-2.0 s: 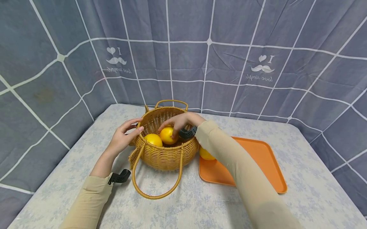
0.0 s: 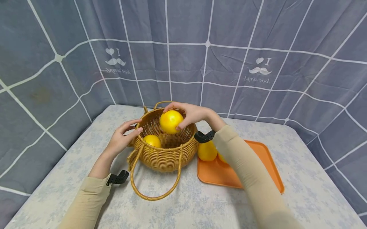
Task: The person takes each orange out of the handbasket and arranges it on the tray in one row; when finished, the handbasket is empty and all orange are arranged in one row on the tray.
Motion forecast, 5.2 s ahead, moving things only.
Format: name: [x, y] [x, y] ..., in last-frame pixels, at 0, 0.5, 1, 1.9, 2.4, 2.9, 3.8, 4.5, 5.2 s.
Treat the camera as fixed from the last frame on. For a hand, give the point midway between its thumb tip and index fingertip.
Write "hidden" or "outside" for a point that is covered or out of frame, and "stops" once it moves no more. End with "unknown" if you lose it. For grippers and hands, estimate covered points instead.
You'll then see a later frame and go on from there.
orange: [171, 122] [199, 121] [230, 129] [258, 146] [255, 153] [253, 156] stops
right hand: [168, 121] [196, 120] [227, 129] [254, 147] [250, 152] [247, 155] [247, 153] [252, 147] [235, 122]

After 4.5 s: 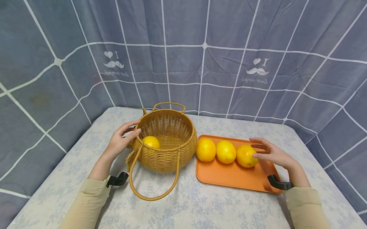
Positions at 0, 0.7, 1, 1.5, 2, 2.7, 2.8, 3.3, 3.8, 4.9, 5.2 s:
right hand: [250, 147] [232, 123] [217, 114] [187, 108] [160, 115] [150, 127] [149, 128] [145, 137] [146, 140] [151, 143] [150, 142]

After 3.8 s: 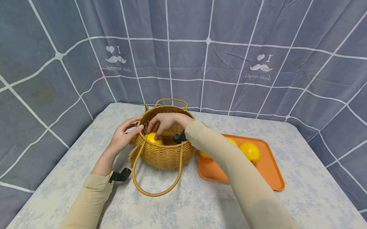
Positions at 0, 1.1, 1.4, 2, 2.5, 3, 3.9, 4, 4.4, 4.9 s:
orange: [153, 140] [157, 140] [157, 139] [157, 140] [158, 138] [159, 135] stops
right hand: [149, 137] [154, 139] [152, 138] [154, 139] [156, 138] [157, 135] stops

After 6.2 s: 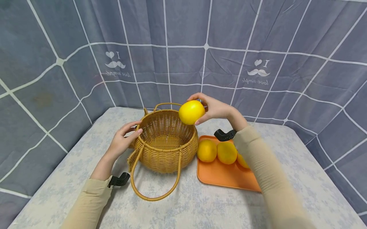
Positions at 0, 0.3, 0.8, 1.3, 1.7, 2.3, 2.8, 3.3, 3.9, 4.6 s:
orange: [192, 113] [215, 112] [253, 121] [270, 137] [275, 150] [272, 158] [270, 159] stops
right hand: [190, 112] [214, 113] [251, 122] [266, 135] [271, 143] [269, 151] [265, 151] [264, 152] [266, 152] [267, 156]

